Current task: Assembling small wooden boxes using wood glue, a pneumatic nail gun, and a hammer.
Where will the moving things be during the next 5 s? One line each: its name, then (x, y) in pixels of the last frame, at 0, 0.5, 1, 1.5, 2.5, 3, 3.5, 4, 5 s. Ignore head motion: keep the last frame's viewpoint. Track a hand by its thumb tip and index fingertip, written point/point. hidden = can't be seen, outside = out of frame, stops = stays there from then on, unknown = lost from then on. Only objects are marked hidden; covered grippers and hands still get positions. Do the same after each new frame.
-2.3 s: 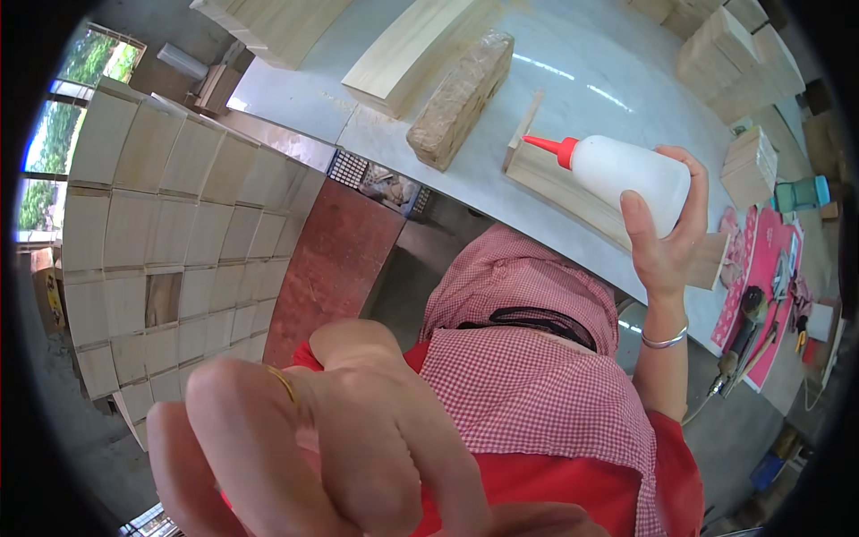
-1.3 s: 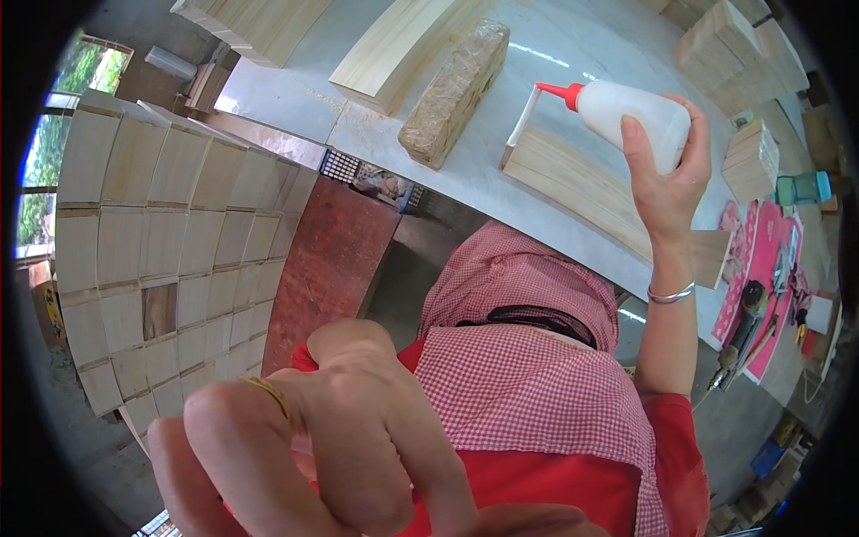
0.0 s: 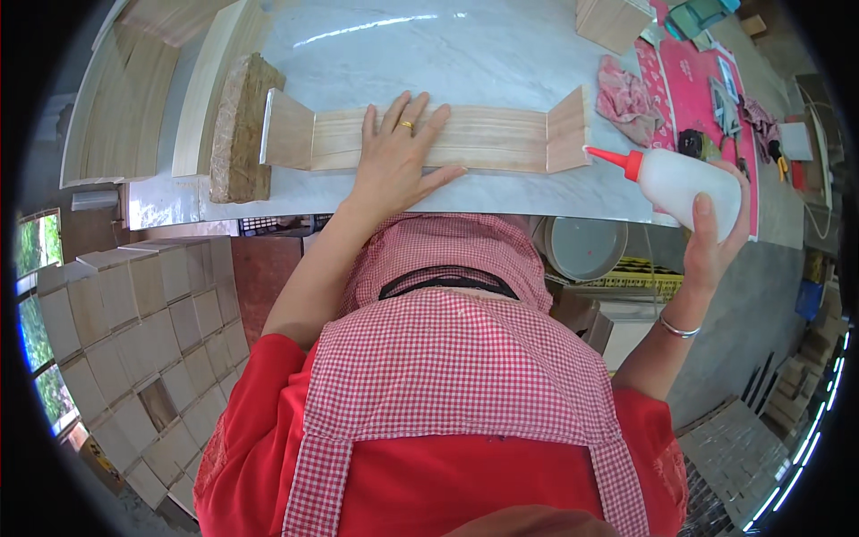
white glue bottle with red nozzle: (685, 188) (682, 152) (706, 144) (659, 73) stops
long pale wooden plank: (83, 240) (83, 240) (83, 240) (83, 240) (263, 68) (85, 374) (195, 115) (357, 101) (396, 116)
left hand: (457, 168)/(444, 109) (456, 170)/(443, 110) (454, 175)/(440, 116) (217, 146)/(185, 132) (279, 95)/(248, 37) (421, 110)/(431, 83) (580, 195)/(654, 154) (522, 165)/(577, 52) (522, 170)/(534, 75)
right hand: (700, 189)/(716, 163) (694, 151)/(714, 133) (716, 154)/(729, 150) (662, 71)/(679, 78) (567, 62)/(569, 18) (620, 122)/(622, 102) (591, 173)/(598, 155) (606, 174)/(634, 127) (510, 173)/(528, 93)

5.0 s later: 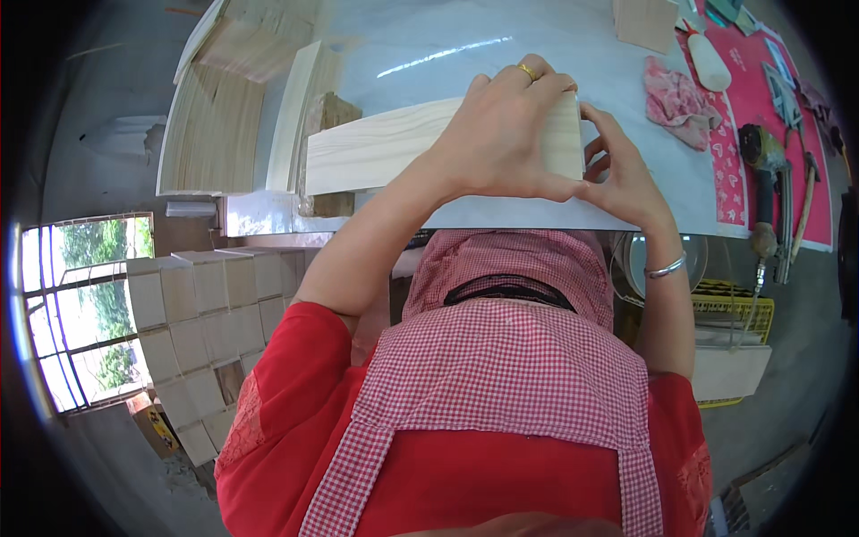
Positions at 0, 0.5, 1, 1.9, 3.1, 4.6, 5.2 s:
pink rag: (678, 102) (678, 102) (678, 102) (678, 102) (678, 102) (651, 85) (618, 104)
yellow and black pneumatic nail gun: (765, 177) (765, 177) (765, 177) (765, 177) (765, 177) (765, 177) (758, 160)
left hand: (569, 181)/(568, 87) (570, 176)/(568, 85) (566, 180)/(564, 86) (562, 181)/(559, 84) (558, 176)/(556, 87) (577, 169)/(569, 88) (582, 161)/(575, 81)
right hand: (569, 187)/(576, 106) (564, 189)/(574, 107) (561, 192)/(574, 107) (625, 133)/(653, 95) (574, 187)/(583, 158) (670, 93)/(686, 82) (754, 176)/(780, 168)

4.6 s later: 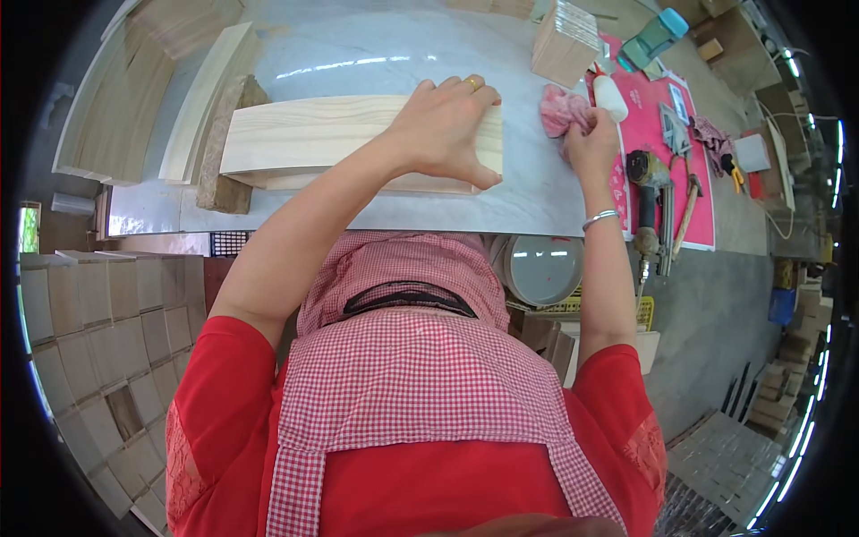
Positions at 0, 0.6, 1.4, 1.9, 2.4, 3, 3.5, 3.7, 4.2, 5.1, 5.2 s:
U-shaped wooden box frame: (352, 183) (352, 183) (352, 183) (352, 183) (352, 183) (352, 183) (352, 183) (352, 183) (465, 181) (338, 204) (337, 203)
long pale wooden plank: (362, 132) (363, 124) (360, 111) (360, 118) (357, 118) (355, 121) (358, 122) (364, 124) (448, 121) (368, 147) (367, 146)
pink rag: (564, 111) (537, 123) (537, 123) (537, 123) (537, 123) (537, 123) (537, 123) (537, 123) hidden hidden hidden
yellow and black pneumatic nail gun: (650, 199) (647, 179) (621, 161) (597, 155) (591, 123) (574, 88) (602, 94) (641, 136) (656, 139) (445, 29) (442, 27)
left hand: (486, 176)/(489, 105) (491, 169)/(494, 100) (497, 172)/(501, 100) (504, 171)/(497, 112) (502, 169)/(490, 105) (503, 174)/(490, 109) (507, 170)/(494, 112) (427, 224)/(422, 188) (470, 196)/(463, 161) (354, 184)/(334, 104) (353, 181)/(335, 103)
right hand: (569, 121)/(587, 113) (637, 193)/(663, 187) (628, 193)/(639, 161) (614, 195)/(624, 149) (610, 160)/(614, 122) (594, 124)/(602, 92) (611, 127)/(620, 104) (644, 168)/(653, 133) (662, 171)/(674, 167) (531, 87)/(531, 29) (528, 85)/(528, 31)

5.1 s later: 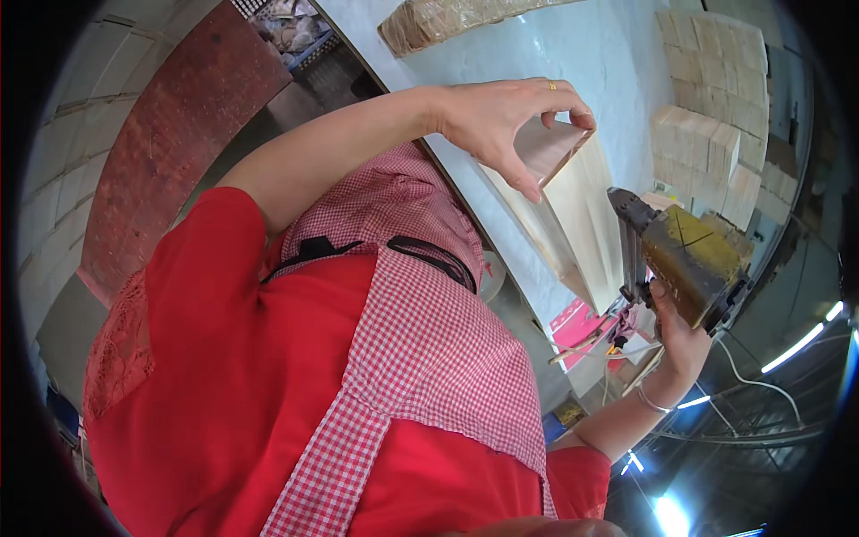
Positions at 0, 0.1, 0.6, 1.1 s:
yellow and black pneumatic nail gun: (687, 258) (687, 249) (690, 210) (694, 203)
right hand: (650, 289)/(680, 266) (649, 283)/(678, 259) (656, 244)/(683, 213) (667, 226)/(675, 220)

